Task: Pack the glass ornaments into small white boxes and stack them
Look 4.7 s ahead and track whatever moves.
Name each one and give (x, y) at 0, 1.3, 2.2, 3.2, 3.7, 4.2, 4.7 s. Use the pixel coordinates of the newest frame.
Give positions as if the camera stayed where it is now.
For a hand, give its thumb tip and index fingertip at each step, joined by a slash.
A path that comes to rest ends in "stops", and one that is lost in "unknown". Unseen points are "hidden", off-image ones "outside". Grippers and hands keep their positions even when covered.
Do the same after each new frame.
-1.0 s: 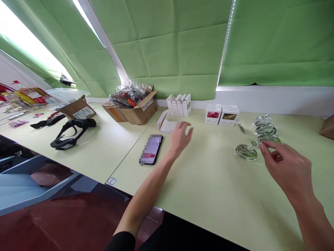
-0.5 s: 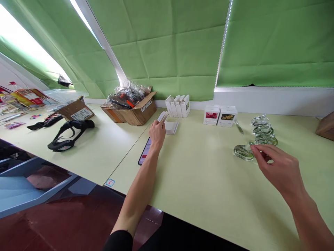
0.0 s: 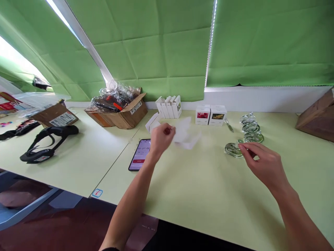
white folded cardboard insert: (185, 135) (198, 153) (198, 153) (198, 153) (198, 153) (200, 152) (206, 147)
small white box with green picture: (177, 107) (179, 107) (203, 177) (178, 131) (181, 138) stops
left hand: (173, 128)/(172, 133) (179, 104)/(181, 107) (202, 142)/(202, 150) (178, 135)/(172, 128) (170, 127)/(162, 129) (195, 152)/(192, 157) (202, 152)/(199, 142)
right hand: (242, 147)/(239, 148) (219, 162)/(215, 164) (207, 184)/(199, 172) (212, 157)/(210, 160) (212, 158)/(210, 161) (210, 156)/(211, 167) (213, 154)/(209, 154)

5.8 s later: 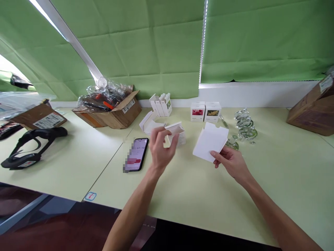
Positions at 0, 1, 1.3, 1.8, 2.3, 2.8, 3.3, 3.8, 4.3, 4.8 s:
white folded cardboard insert: (210, 142) (209, 146) (220, 140) (218, 144) (218, 143) (215, 143) (216, 142) (217, 145) (213, 148) (213, 150)
small white box with green picture: (176, 135) (197, 160) (205, 162) (205, 162) (206, 161) (209, 160) (210, 158) (212, 157) stops
left hand: (178, 135)/(174, 134) (203, 164)/(202, 156) (205, 165)/(198, 153) (204, 163)/(197, 151) (200, 159)/(198, 151) (202, 158)/(202, 150) (202, 149)/(204, 141) (205, 152)/(205, 139) (204, 155)/(208, 154) (206, 155)/(208, 148)
right hand: (210, 151)/(210, 154) (206, 156)/(209, 158) (216, 150)/(221, 157) (217, 153)/(223, 158) (217, 153)/(224, 156) (218, 152)/(217, 149) (218, 151)/(218, 147) (222, 151)/(221, 137) (226, 155)/(218, 155) (227, 156)/(219, 155)

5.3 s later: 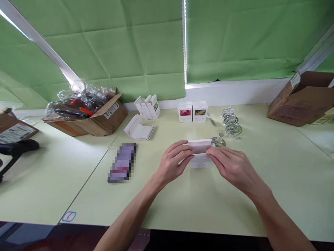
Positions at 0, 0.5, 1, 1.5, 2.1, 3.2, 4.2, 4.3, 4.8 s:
round glass bottle with silver cap: (218, 142) (218, 142) (218, 142) (219, 144) (220, 136) (197, 151) (195, 153) stops
left hand: (191, 156)/(195, 155) (193, 161)/(195, 159) stops
right hand: (215, 155)/(207, 157) (210, 161)/(205, 163) (229, 139)/(227, 137) (220, 145)/(220, 144) (228, 139)/(232, 143) (205, 155)/(206, 155) (202, 152)/(204, 154) stops

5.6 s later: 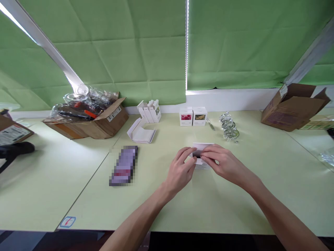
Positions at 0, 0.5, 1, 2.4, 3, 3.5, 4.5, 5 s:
left hand: (192, 160)/(198, 162) (195, 162)/(194, 157) (195, 157)/(196, 156) (198, 163)/(204, 156) (195, 161)/(202, 154) (196, 163)/(203, 157) (197, 161)/(200, 153) (202, 169)/(199, 156)
right hand: (204, 157)/(198, 160) (211, 162)/(208, 157) (212, 154)/(215, 151) (212, 161)/(207, 155) (213, 160)/(206, 154) (213, 159)/(206, 154) (212, 160)/(205, 152) (195, 172)/(194, 159)

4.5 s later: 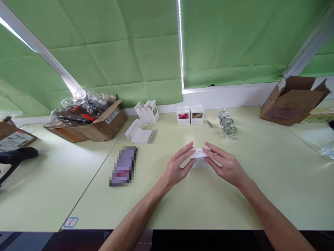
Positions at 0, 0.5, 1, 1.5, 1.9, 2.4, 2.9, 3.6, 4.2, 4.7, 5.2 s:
small white box with green picture: (199, 158) (195, 155) (195, 156) (184, 125) (184, 119) stops
round clear glass bottle: (229, 130) (229, 130) (229, 130) (229, 130) (229, 130) (229, 130) (229, 130) (229, 130) (228, 131) (225, 128) (196, 147)
left hand: (194, 160)/(196, 151) (198, 168)/(195, 154) (193, 162)/(192, 154) (185, 131)/(181, 127) (184, 125)/(176, 121) (168, 123)/(166, 118) (157, 114)/(155, 110) (160, 114)/(158, 109) (188, 143)/(185, 144) (189, 145)/(187, 146) (196, 152)/(194, 145)
right hand: (208, 158)/(201, 150) (193, 171)/(191, 158) (201, 161)/(198, 154) (204, 160)/(201, 155) (204, 160)/(201, 155) (204, 161)/(202, 156) (204, 161)/(201, 156) (230, 138)/(228, 136) (231, 133)/(229, 126) (227, 130)/(227, 125) (199, 149)/(196, 144)

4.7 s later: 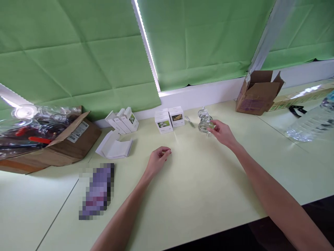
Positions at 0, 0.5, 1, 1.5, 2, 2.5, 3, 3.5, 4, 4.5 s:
round clear glass bottle: (206, 126) (179, 151) stops
small clear bottle stopper: hidden (216, 134) (217, 135) (197, 136) (176, 145) (175, 147) (176, 147) (179, 145) (179, 145) hidden
left hand: (171, 150)/(170, 151) (180, 156)/(178, 149) stops
right hand: (207, 128)/(208, 123) (182, 153)/(179, 148) (218, 135)/(215, 131) (198, 136)/(196, 136) (180, 145)/(178, 151) (181, 145)/(185, 153) (180, 146)/(184, 153) (181, 138)/(191, 145) (201, 134)/(202, 134) unknown

